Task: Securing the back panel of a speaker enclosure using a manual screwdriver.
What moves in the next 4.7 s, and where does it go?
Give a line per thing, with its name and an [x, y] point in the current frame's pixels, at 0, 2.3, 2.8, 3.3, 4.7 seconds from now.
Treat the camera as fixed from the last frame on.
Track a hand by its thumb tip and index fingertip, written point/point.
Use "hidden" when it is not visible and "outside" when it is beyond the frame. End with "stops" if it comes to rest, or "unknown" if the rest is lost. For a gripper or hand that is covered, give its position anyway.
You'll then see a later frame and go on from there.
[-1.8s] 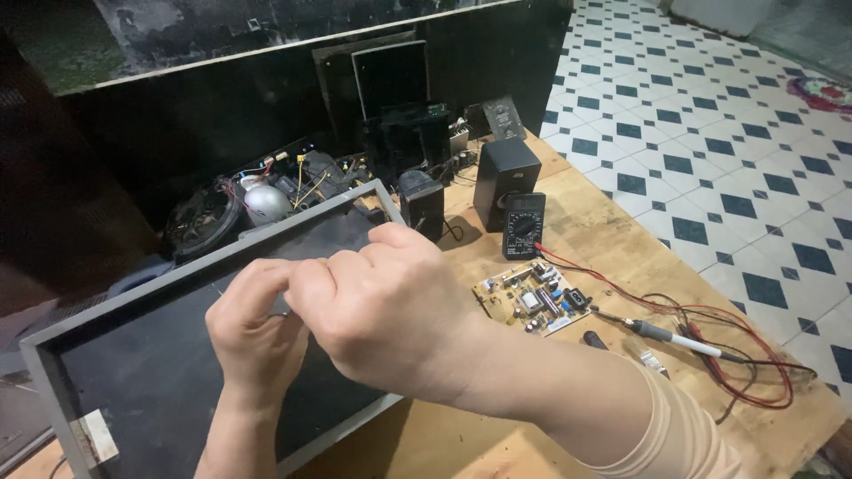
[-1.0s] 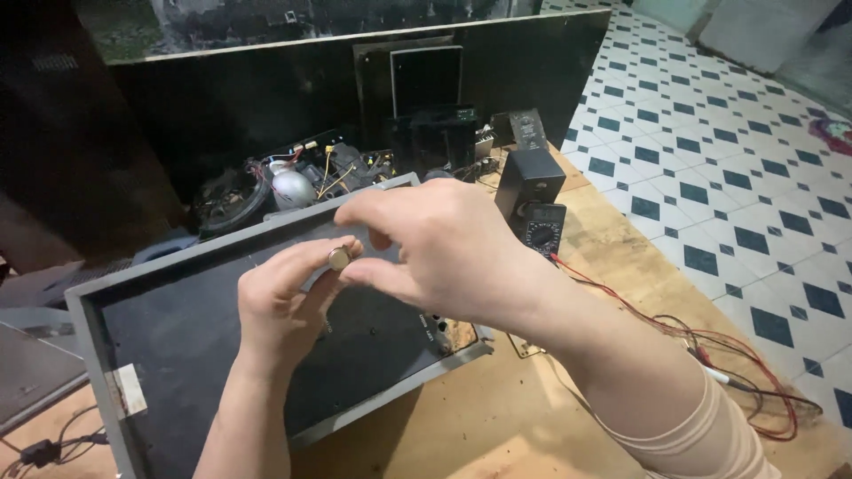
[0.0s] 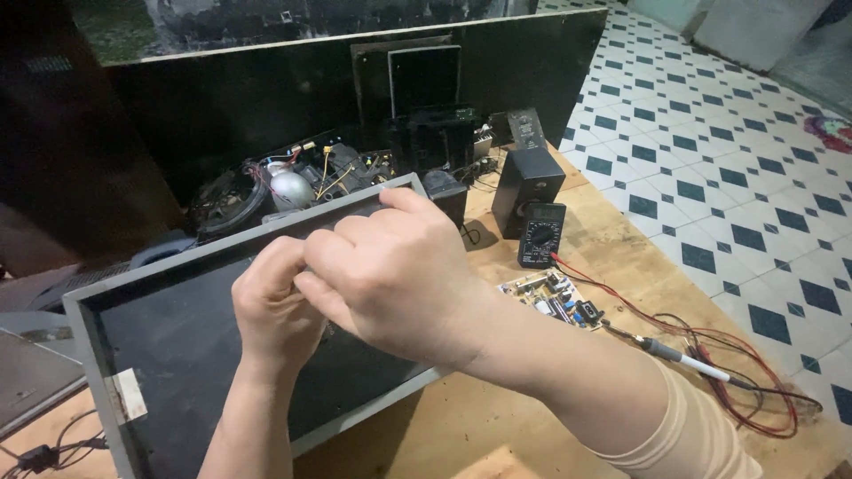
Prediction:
clear-handled screwdriver with brass cap: hidden [344, 276] [343, 265] hidden [368, 261]
right hand: [305, 265]/[342, 269] [348, 256]/[367, 258] [342, 257]/[361, 258] [330, 256]/[345, 252] [364, 258]/[382, 248]

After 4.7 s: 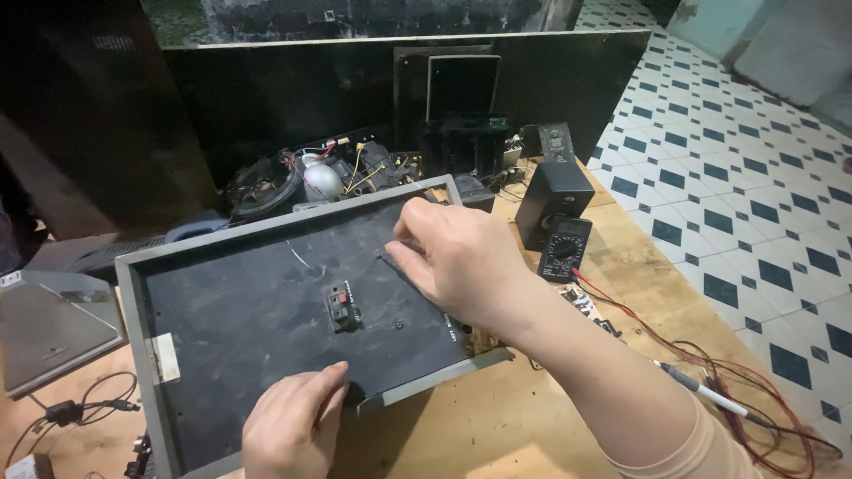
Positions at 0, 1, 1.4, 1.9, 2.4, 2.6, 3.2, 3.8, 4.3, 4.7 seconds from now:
clear-handled screwdriver with brass cap: [395, 251] [386, 250] [390, 252] [393, 251] [394, 252] [394, 255] [418, 282] [384, 418] [367, 419] [365, 414]
left hand: [336, 382]/[341, 367] [361, 384]/[372, 373] [362, 380]/[374, 378] [365, 385]/[377, 369] [363, 381]/[375, 375] [365, 383]/[377, 377] [350, 393]/[379, 378] [319, 397]/[348, 372] [320, 395]/[346, 378] [322, 394]/[347, 380]
right hand: [392, 248]/[411, 240] [379, 248]/[398, 247] [380, 248]/[399, 248] [383, 249]/[402, 249] [382, 250]/[402, 252] [383, 255]/[403, 253] [425, 287]/[427, 271] [401, 429]/[408, 428] [386, 433]/[401, 440] [388, 427]/[402, 436]

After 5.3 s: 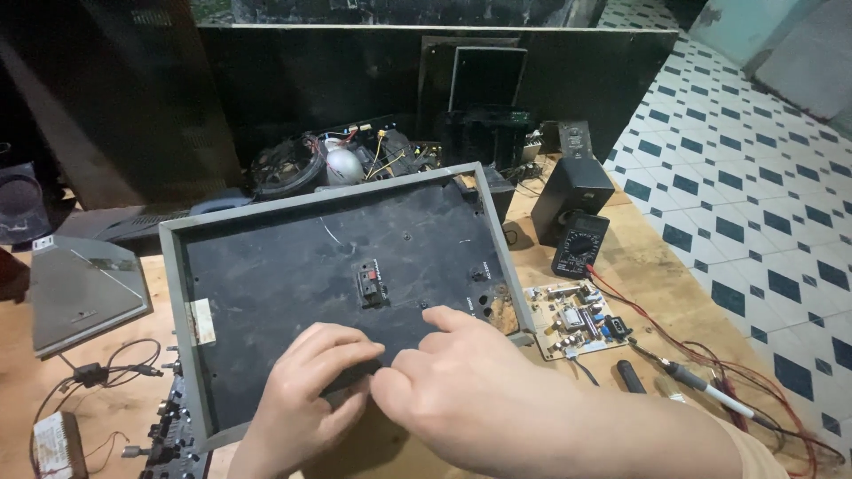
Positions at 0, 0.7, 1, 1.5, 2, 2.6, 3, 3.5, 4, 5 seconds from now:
clear-handled screwdriver with brass cap: [379, 371] [383, 383] [384, 389] [387, 400] [391, 401] [397, 402] [405, 398] [399, 405] [383, 430] [393, 396]
left hand: [376, 379]/[379, 354] [405, 396]/[407, 374] [402, 401]/[403, 374] [391, 394]/[384, 365] [385, 407]/[390, 372] [402, 407]/[403, 363] [402, 408]/[400, 364] [399, 395]/[403, 377] [382, 403]/[399, 383] [371, 408]/[391, 381]
right hand: [417, 392]/[411, 395] [423, 409]/[415, 397] [408, 406]/[428, 396] [395, 401]/[399, 400] [383, 389]/[413, 416] [395, 407]/[414, 408] [418, 427]/[389, 386] [402, 412]/[378, 384] [385, 427]/[374, 426] [389, 415]/[432, 419]

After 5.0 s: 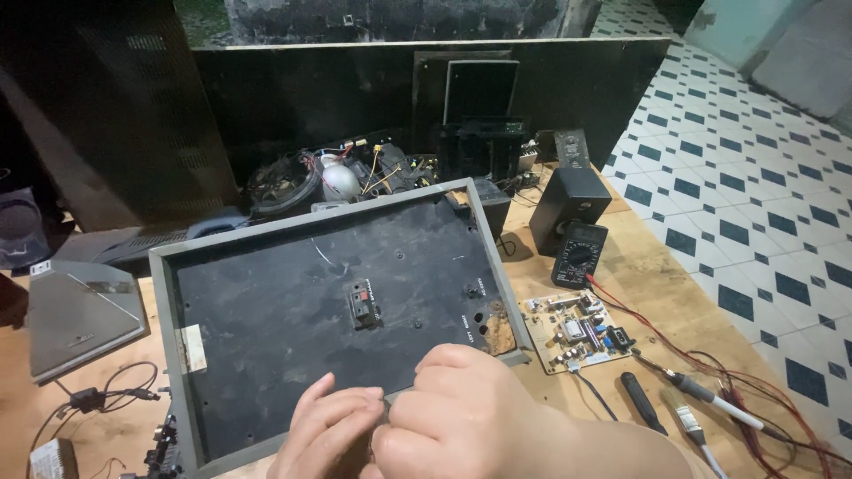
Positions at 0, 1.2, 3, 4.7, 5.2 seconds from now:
clear-handled screwdriver with brass cap: [382, 423] hidden hidden [409, 439] [404, 441]
left hand: [360, 437]/[381, 406] [354, 445]/[393, 407] outside/[214, 447] unknown
right hand: [375, 447]/[421, 448] [372, 447]/[378, 455] [373, 426]/[340, 430] [418, 462]/[405, 443] [414, 453]/[397, 448]

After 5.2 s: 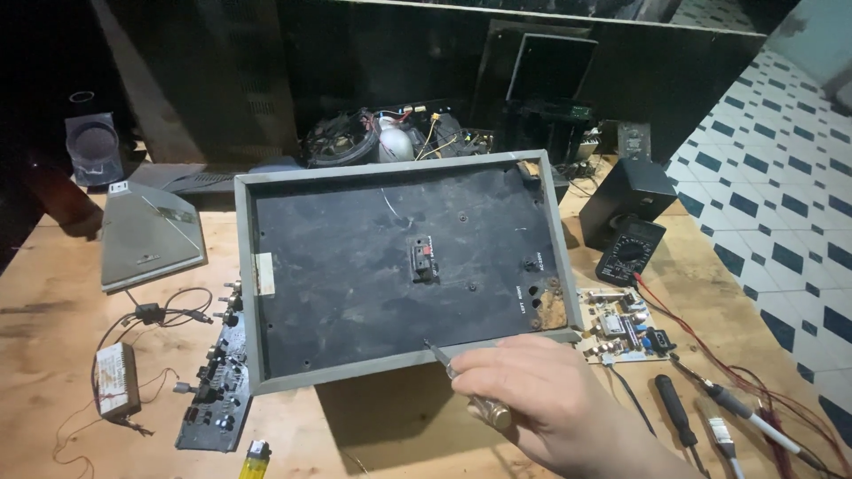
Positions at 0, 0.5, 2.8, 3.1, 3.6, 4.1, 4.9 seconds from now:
clear-handled screwdriver with brass cap: [469, 383] [469, 381] [655, 416] [648, 414] [614, 402] [473, 404] [357, 382]
right hand: [478, 395]/[461, 388] [476, 393]/[460, 388] [659, 438]/[645, 415] [650, 433]/[644, 404] [621, 421]/[610, 396] [504, 431]/[484, 421] [371, 385]/[364, 396]

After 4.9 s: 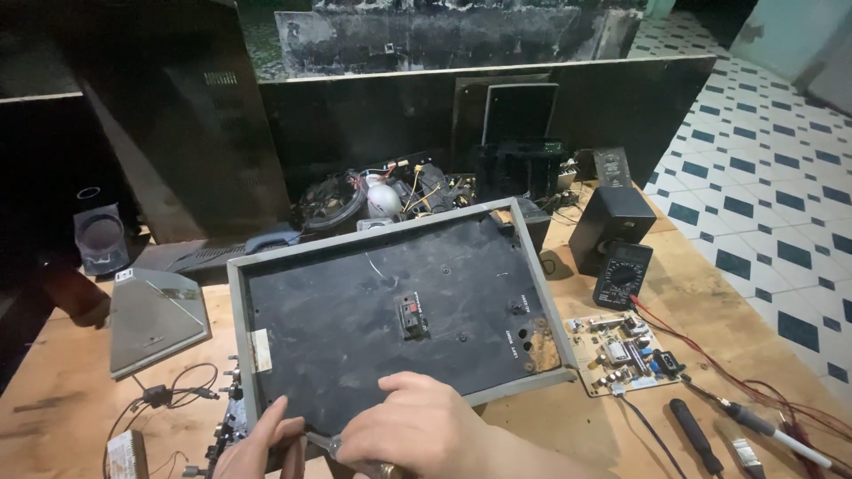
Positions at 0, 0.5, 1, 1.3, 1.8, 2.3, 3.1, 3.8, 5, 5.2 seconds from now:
clear-handled screwdriver with brass cap: [346, 451] [339, 456] [425, 425] [434, 419] [435, 415] [436, 415] [355, 454] hidden hidden hidden
left hand: [311, 457]/[286, 393] [302, 447]/[306, 399] [308, 430]/[318, 411] [301, 433]/[313, 407] [310, 435]/[319, 413] [299, 436]/[321, 413] [289, 427]/[300, 404] [286, 474]/[316, 445] [282, 466]/[305, 451] [279, 466]/[298, 462]
right hand: [358, 453]/[355, 463] [350, 459]/[349, 469] [420, 433]/[412, 429] [436, 433]/[431, 428] [441, 425]/[433, 421] [441, 428]/[433, 419] [357, 460]/[358, 456] [303, 460]/[330, 463] [274, 469]/[279, 465] outside/[266, 477]

